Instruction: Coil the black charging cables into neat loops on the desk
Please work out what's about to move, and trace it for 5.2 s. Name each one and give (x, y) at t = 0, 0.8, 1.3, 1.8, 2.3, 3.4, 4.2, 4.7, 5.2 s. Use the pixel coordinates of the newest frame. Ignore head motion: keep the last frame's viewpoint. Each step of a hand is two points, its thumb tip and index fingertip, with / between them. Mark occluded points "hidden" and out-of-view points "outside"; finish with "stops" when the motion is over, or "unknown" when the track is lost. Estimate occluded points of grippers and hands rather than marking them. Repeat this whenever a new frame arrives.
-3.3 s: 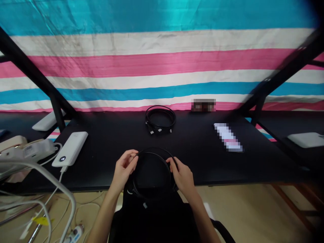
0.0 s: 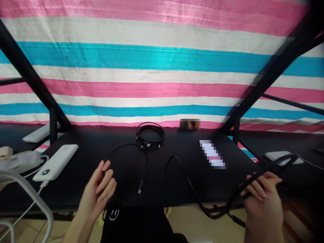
thick black cable: (177, 177) (151, 173) (146, 171) (142, 168) (146, 162) (155, 162) (153, 145) (153, 152) (161, 183)
left hand: (105, 163)/(106, 171) (27, 169)/(39, 168) (19, 163)/(30, 156) (72, 159)/(88, 161) (117, 148)/(129, 153) (150, 157)/(155, 160) (132, 146)/(137, 156) (142, 153)/(143, 152) (148, 169)/(141, 156)

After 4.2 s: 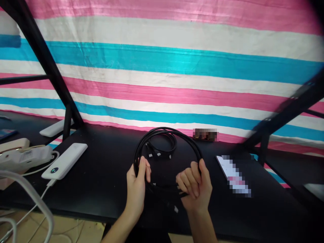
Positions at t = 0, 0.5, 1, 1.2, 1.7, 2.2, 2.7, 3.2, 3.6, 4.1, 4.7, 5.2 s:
thick black cable: (168, 161) (168, 168) (176, 213) (176, 215) (170, 213) (167, 215) (157, 217) outside outside (176, 211) (174, 228) (148, 218)
left hand: (144, 158)/(149, 170) (153, 166)/(155, 166) (162, 192)/(153, 170) (141, 176)/(154, 173) (143, 186)/(147, 213) (163, 211)/(158, 200) (138, 196)/(134, 194) outside outside (159, 221)/(161, 224) (156, 236)/(150, 197) (112, 195)/(112, 215)
right hand: (199, 159)/(198, 183) (187, 180)/(192, 204) (205, 186)/(184, 178) (208, 189)/(194, 178) (196, 186)/(186, 181) (168, 194)/(163, 191) (172, 210)/(167, 203) outside/(203, 236) (214, 237)/(193, 224) (228, 203)/(207, 202) (187, 225)/(184, 220) (170, 218)/(166, 199)

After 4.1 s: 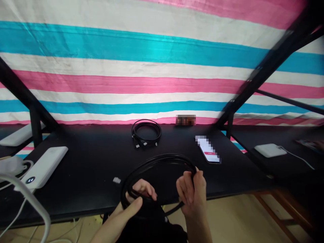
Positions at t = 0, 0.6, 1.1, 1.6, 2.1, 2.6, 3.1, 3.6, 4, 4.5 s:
thick black cable: (159, 186) (156, 196) (137, 192) (138, 184) (162, 172) (150, 173) (141, 172) (151, 160) (148, 124) (147, 128)
left hand: (145, 196)/(148, 199) (143, 208)/(134, 180) (96, 186)/(100, 203) (94, 188)/(104, 201) (136, 191)/(126, 173) (132, 178)/(131, 175) (131, 182)/(137, 177) (146, 163)/(153, 169) (151, 132)/(150, 136) (148, 137)/(147, 144)
right hand: (197, 169)/(183, 173) (167, 193)/(164, 189) (153, 192)/(149, 178) (158, 170)/(151, 179) (189, 169)/(179, 176) (169, 167)/(164, 169) (160, 167)/(156, 166) (163, 160)/(161, 160) (160, 127)/(159, 130) (157, 129)/(157, 129)

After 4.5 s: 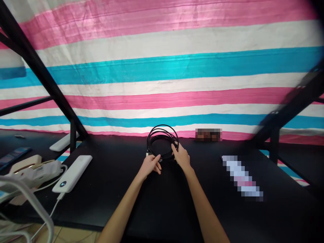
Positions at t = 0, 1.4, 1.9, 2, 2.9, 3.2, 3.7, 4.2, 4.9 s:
left hand: (163, 154)/(161, 161) (133, 150)/(135, 153) stops
right hand: (173, 144)/(173, 143) (181, 154)/(180, 153) stops

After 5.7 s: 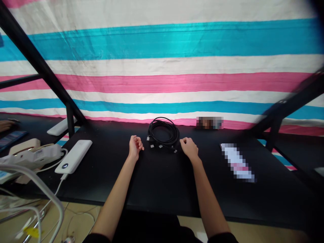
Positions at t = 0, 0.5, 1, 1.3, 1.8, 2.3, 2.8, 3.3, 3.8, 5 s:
thick black cable: (164, 132) (164, 132) (163, 132) (162, 132) (143, 132) (117, 134) (115, 135) (83, 123) (157, 165) (171, 183)
bundle of coiled black cables: (164, 136) (164, 136) (164, 136) (163, 135) (147, 136) (120, 136) stops
left hand: (137, 135)/(139, 140) (137, 135)/(140, 141) (170, 151)/(171, 147) (168, 149)/(169, 140) (144, 147)/(147, 143) (124, 145)/(125, 138) (127, 137)/(125, 136) (93, 129)/(95, 126) (170, 185)/(171, 179) (151, 167)/(153, 166)
right hand: (181, 140)/(181, 143) (181, 140)/(181, 143) (181, 140)/(181, 143) (181, 140)/(180, 143) (181, 141)/(181, 143) (177, 141)/(178, 143) (174, 143)/(174, 145) (174, 144)/(173, 145) (176, 144)/(168, 153) (205, 169)/(197, 168)

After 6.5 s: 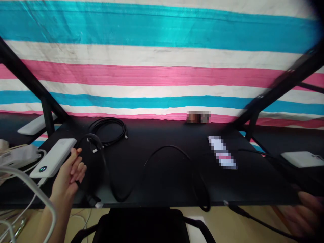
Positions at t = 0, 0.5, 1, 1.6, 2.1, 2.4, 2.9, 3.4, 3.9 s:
thick black cable: (165, 159) (162, 166) (155, 180) (175, 192) (172, 183) (163, 171) (155, 154) (156, 179) (150, 170)
left hand: (78, 148)/(82, 152) (92, 153)/(94, 151) (96, 161)/(101, 163) (150, 178)/(156, 180) (157, 184)/(153, 167) (137, 159)/(125, 184) (137, 157)/(129, 179) (145, 154)/(145, 171) (122, 151)/(107, 171)

